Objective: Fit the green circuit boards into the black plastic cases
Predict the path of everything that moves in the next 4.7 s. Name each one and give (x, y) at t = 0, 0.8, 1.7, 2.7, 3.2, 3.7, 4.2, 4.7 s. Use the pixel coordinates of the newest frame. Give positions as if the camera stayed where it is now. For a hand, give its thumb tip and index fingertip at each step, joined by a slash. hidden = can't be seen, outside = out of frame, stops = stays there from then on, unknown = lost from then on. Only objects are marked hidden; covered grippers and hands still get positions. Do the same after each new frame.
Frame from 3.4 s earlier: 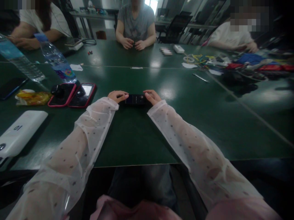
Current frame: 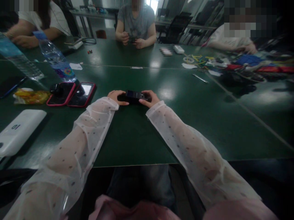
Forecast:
black plastic case: (137, 97) (158, 86) (155, 89) (155, 88) (154, 89) (149, 85) (139, 93) (137, 97)
left hand: (128, 104)/(127, 94) (127, 104)/(128, 95) (129, 105)/(128, 96) (130, 103)/(128, 95) (130, 104)/(128, 95) (130, 103)/(128, 95) (130, 103)/(127, 95) (129, 95)/(127, 95)
right hand: (139, 101)/(141, 93) (156, 90)/(164, 85) (153, 95)/(161, 86) (154, 94)/(160, 87) (153, 95)/(159, 87) (150, 91)/(155, 82) (141, 99)/(145, 88) (139, 106)/(140, 94)

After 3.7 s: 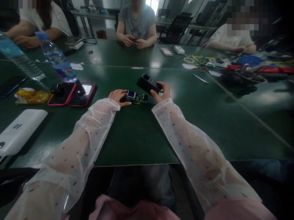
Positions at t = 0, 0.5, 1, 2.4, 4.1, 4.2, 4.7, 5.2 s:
black plastic case: (150, 85) (140, 93) (138, 97) (137, 100) (140, 97) (139, 97) (153, 82) (153, 89)
left hand: (131, 104)/(129, 95) (130, 103)/(128, 95) (129, 96)/(128, 95) (130, 98)/(129, 98) (131, 98)/(127, 93) (131, 99)/(128, 93) (128, 103)/(128, 94) (127, 103)/(127, 94)
right hand: (150, 92)/(156, 83) (142, 99)/(145, 89) (140, 106)/(140, 94) (146, 95)/(145, 93) (140, 103)/(142, 92) (140, 103)/(142, 93) (154, 88)/(157, 84) (151, 96)/(160, 88)

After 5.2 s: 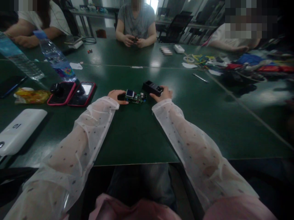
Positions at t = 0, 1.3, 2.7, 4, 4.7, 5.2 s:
black plastic case: (153, 89) (145, 86) (136, 99) (136, 99) (137, 95) (140, 95)
left hand: (127, 103)/(127, 93) (127, 103)/(128, 94) (129, 102)/(128, 95) (130, 100)/(130, 91) (130, 96)/(129, 91) (129, 102)/(129, 91)
right hand: (151, 95)/(159, 87) (144, 95)/(149, 84) (143, 99)/(143, 93) (142, 99)/(144, 94) (147, 91)/(143, 92) (140, 102)/(143, 91)

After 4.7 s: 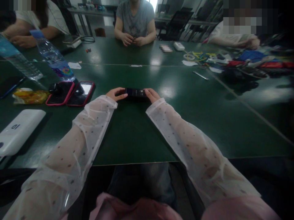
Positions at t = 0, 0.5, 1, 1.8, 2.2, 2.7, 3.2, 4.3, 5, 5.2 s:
black plastic case: (136, 94) (138, 94) (153, 83) (152, 86) (152, 87) (152, 86) hidden (137, 95) (135, 96) (135, 98)
left hand: (128, 95)/(127, 90) (127, 101)/(127, 90) (126, 101)/(127, 91) (126, 102)/(127, 92) (126, 102)/(127, 93) (126, 102)/(127, 92) (125, 102)/(127, 92) (126, 91)/(126, 91) (127, 101)/(129, 90) (127, 104)/(130, 92)
right hand: (145, 89)/(142, 91) (139, 101)/(142, 90) (152, 88)/(159, 82) (150, 92)/(158, 85) (152, 90)/(159, 85) (151, 93)/(160, 85) unknown

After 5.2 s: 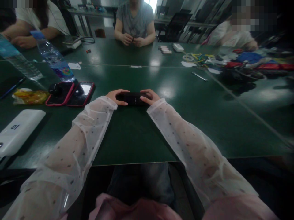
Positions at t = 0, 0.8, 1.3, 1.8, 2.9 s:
left hand: (126, 105)/(129, 92) (127, 102)/(128, 92) (127, 101)/(128, 93) (127, 101)/(127, 93) (128, 98)/(128, 92)
right hand: (140, 97)/(140, 92) (140, 97)/(142, 94) (144, 92)/(142, 93) stops

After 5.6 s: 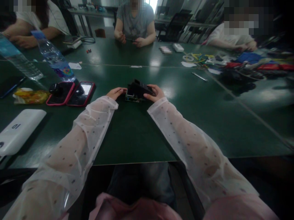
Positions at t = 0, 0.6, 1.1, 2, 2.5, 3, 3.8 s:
black plastic case: (141, 90) (152, 87) (152, 88) (152, 88) (152, 88) (152, 88) (150, 82)
left hand: (126, 88)/(127, 90) (127, 102)/(128, 90) stops
right hand: (144, 95)/(146, 86) (151, 94)/(159, 87) (151, 93)/(158, 85) (151, 94)/(158, 85) (152, 94)/(158, 86) (152, 95)/(158, 86) (150, 91)/(156, 81)

